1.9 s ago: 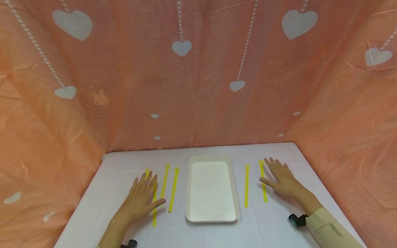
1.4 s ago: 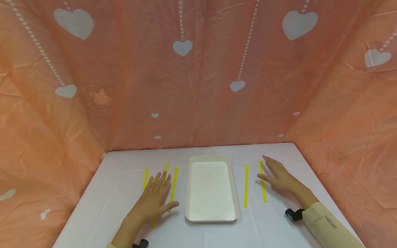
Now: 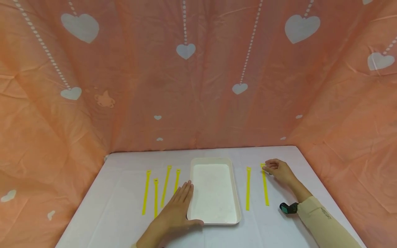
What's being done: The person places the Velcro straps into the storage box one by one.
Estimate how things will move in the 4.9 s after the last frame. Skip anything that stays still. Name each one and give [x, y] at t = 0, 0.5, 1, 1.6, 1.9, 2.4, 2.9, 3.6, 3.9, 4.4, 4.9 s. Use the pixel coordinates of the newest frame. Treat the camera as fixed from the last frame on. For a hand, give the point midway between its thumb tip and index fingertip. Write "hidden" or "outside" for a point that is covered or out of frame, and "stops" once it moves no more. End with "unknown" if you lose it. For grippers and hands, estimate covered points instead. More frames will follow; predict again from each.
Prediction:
yellow Velcro strap: [265, 185] [265, 185] [265, 184] [265, 184] [266, 184] [265, 181] [264, 175] [251, 170] [243, 171] [228, 177] [215, 183]
right hand: [263, 166] [262, 166] [262, 166] [262, 167] [263, 166] [262, 161] [260, 155] [249, 150] [243, 151] [227, 157] [214, 163]

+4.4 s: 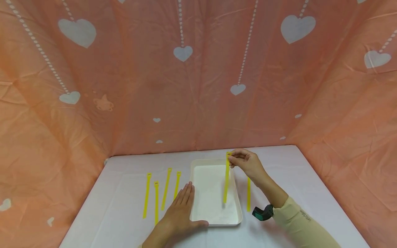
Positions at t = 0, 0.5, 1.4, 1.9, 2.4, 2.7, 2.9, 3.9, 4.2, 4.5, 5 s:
yellow Velcro strap: [227, 178] [215, 185] [206, 189] [203, 191] [200, 192] [199, 192] stops
right hand: [226, 158] [214, 164] [205, 168] [200, 171] [197, 173] [197, 173] [197, 173] [195, 174] [195, 174] [197, 175] [202, 173]

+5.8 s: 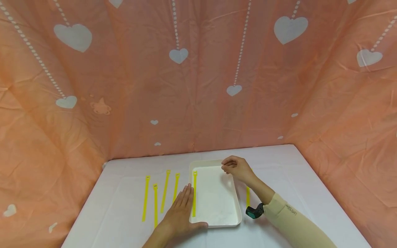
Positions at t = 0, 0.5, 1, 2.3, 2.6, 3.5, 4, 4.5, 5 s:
yellow Velcro strap: [248, 193] [248, 193] [248, 193] [248, 193] [248, 193] [251, 191] [252, 191] [248, 187] [246, 182]
right hand: [220, 166] [237, 165] [249, 168] [247, 172] [247, 172] [246, 172] [245, 171] [243, 167] [243, 161]

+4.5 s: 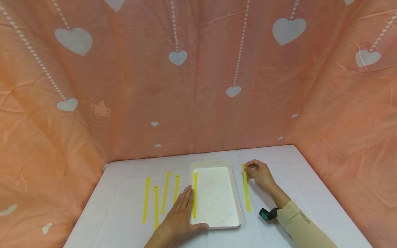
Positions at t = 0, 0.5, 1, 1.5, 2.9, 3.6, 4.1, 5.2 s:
yellow Velcro strap: [246, 187] [245, 183] [245, 175] [241, 169] [215, 181] [207, 188] [203, 189] [201, 193]
right hand: [243, 168] [243, 162] [243, 156] [239, 151] [214, 162] [205, 166] [201, 170] [199, 174]

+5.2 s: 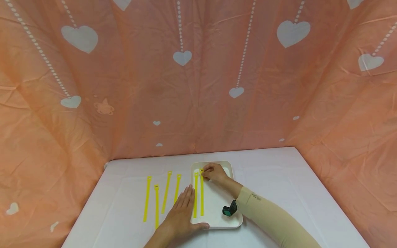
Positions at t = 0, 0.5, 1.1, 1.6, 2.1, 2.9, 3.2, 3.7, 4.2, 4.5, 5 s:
right hand: [200, 174] [200, 174] [200, 176] [201, 175] [204, 174] [215, 173] [220, 179] [222, 195] [222, 199] stops

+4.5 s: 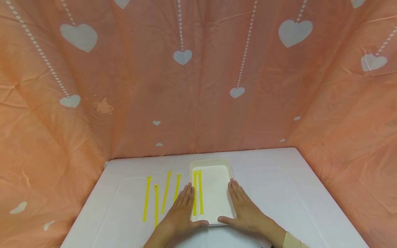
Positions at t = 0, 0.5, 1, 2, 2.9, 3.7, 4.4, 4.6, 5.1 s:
yellow Velcro strap: [146, 199] [146, 199] [146, 199] [146, 199] [146, 199] [145, 201] [147, 197] [151, 194] [158, 186]
left hand: [198, 205] [191, 197] [167, 182] [145, 180] [146, 184] [142, 184] [143, 176] [144, 174] [146, 166]

